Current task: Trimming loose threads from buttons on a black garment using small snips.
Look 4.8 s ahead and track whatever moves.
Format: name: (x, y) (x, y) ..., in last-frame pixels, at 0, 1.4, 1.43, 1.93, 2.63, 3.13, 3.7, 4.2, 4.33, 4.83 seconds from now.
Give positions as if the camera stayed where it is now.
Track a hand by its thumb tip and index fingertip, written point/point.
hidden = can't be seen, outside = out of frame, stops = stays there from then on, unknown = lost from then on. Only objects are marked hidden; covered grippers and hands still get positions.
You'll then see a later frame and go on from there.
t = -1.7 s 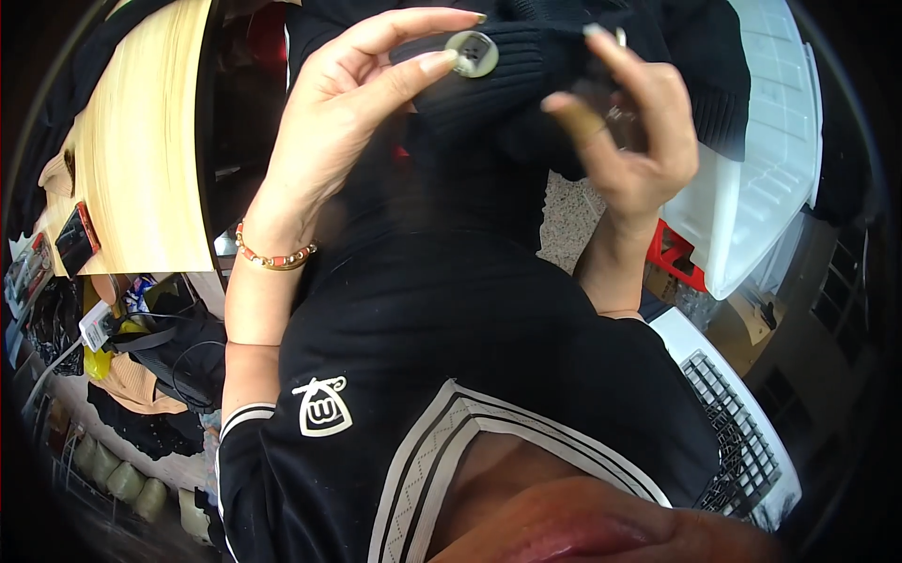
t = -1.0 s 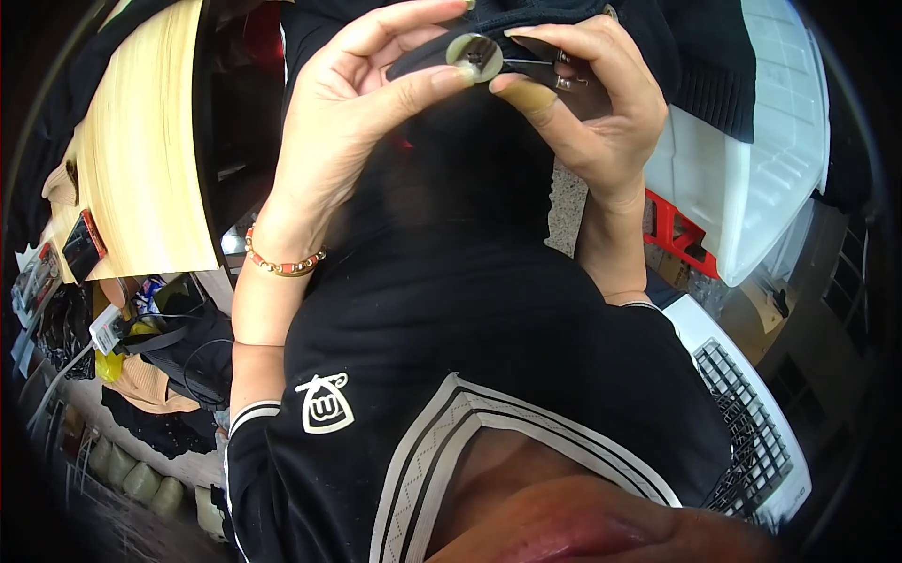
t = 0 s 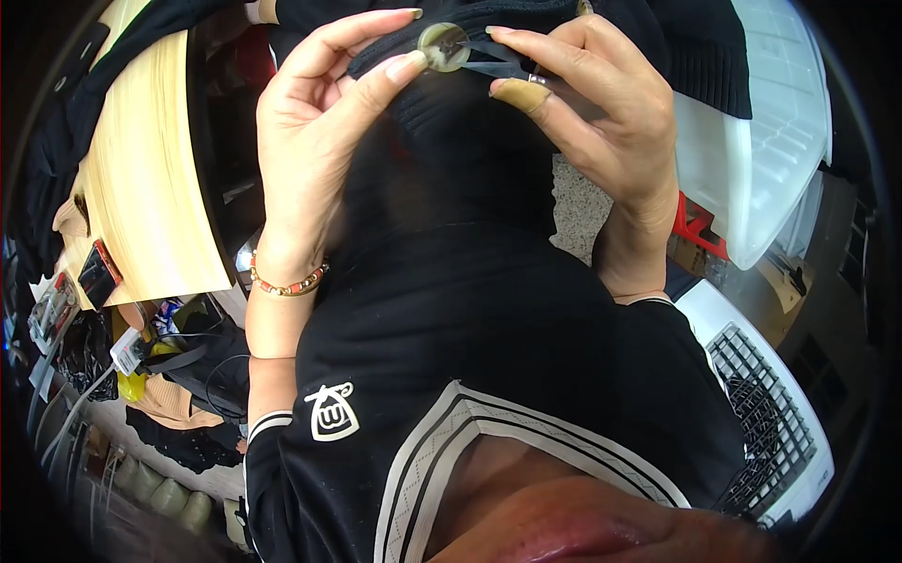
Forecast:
small black thread snips: (524, 66) (518, 72) (519, 75) (512, 92) (525, 123) (528, 134) (532, 132) (528, 118) (558, 110) (511, 130)
black buttoned knit cardigan: (528, 63) (525, 63) (524, 64) (519, 74) (516, 89) (515, 71) (519, 82) (498, 90) (508, 91) (518, 95)
left hand: (412, 67)/(401, 10) (401, 78)/(393, 19) (408, 79)/(399, 18) (444, 100)/(469, 43) (442, 101)/(454, 68) (420, 91)/(432, 36) (472, 108)/(499, 60) (436, 103)/(417, 104) (440, 108)/(426, 105) (435, 124)/(452, 100)
right hand: (499, 93)/(490, 31) (479, 94)/(499, 39) (474, 96)/(500, 41) (458, 114)/(490, 51) (480, 116)/(473, 66) (507, 110)/(479, 80) (498, 111)/(482, 71) (492, 152)/(473, 73) (512, 150)/(499, 67) (480, 126)/(485, 85)

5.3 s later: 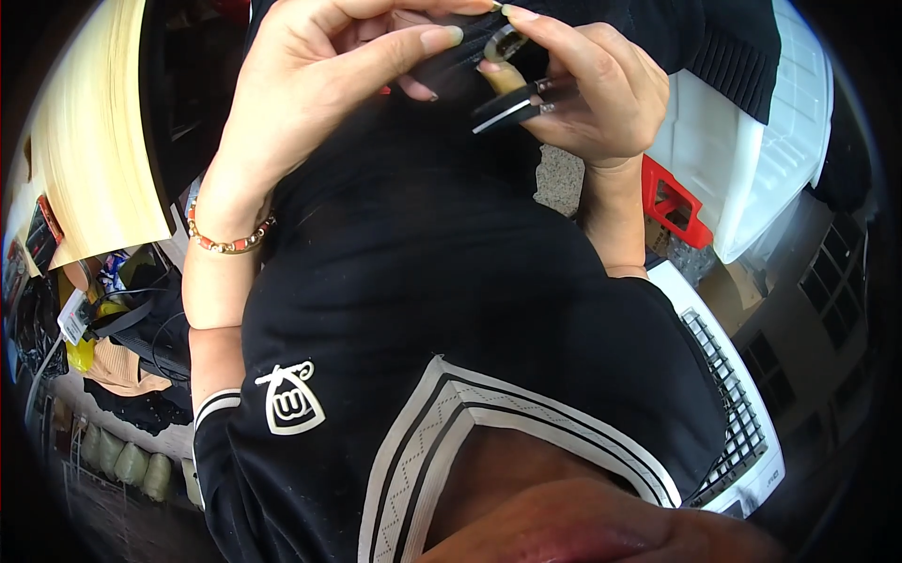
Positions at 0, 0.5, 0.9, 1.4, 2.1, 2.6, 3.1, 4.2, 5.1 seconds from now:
small black thread snips: (533, 101) (561, 123) (554, 112) (592, 42) (564, 50) (549, 61) (568, 110) (627, 49) hidden
black buttoned knit cardigan: (543, 42) (561, 39) (556, 35) (555, 32) (544, 37) (527, 34) (541, 10) (500, 18) (489, 47)
left hand: (457, 43)/(499, 10) (480, 48)/(504, 22) (492, 19)/(471, 11) (507, 12)/outside (484, 14)/outside (428, 4)/outside unknown
right hand: (510, 59)/outside (499, 71)/(541, 19) (495, 68)/(528, 11) (545, 62)/outside (539, 68)/outside (536, 73)/(533, 22) (553, 122)/(550, 79) (584, 32)/outside outside

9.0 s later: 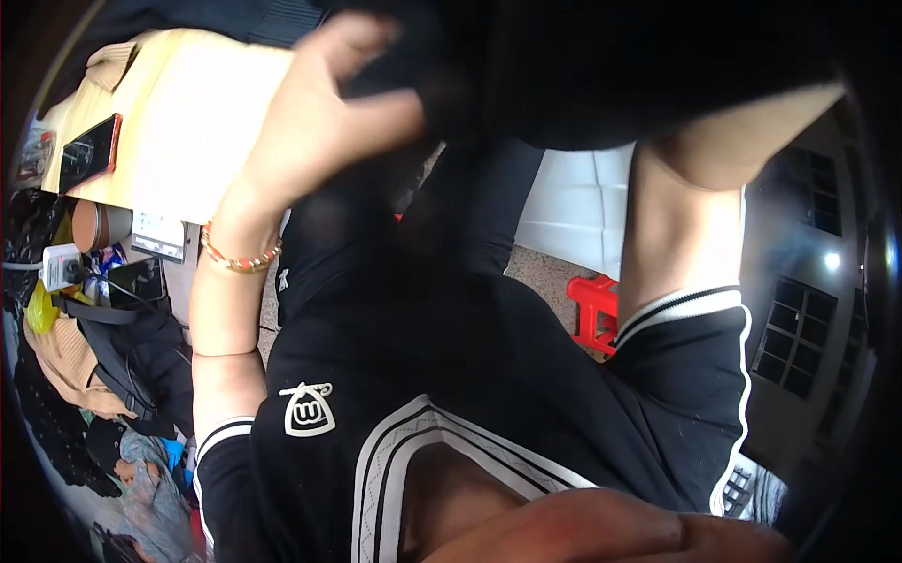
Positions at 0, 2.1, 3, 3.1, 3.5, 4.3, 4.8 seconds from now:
small black thread snips: hidden hidden (536, 179) (633, 201) (638, 197) (563, 221) (557, 189)
black buttoned knit cardigan: (578, 63) (399, 241) (418, 211) (439, 212) (452, 213) (429, 200) (422, 210)
left hand: (402, 114)/(399, 45) (427, 147)/(493, 113) (361, 164)/(365, 154) (359, 155)/(365, 143) (376, 156)/(370, 132) (346, 162)/(324, 144) (344, 200)/(345, 182)
right hand: (815, 157)/(761, 95) (712, 247)/(714, 228) (508, 182)/(502, 158) (596, 193)/(589, 159) (610, 211)/(605, 174) (529, 253)/(534, 232) (543, 213)/(548, 192)

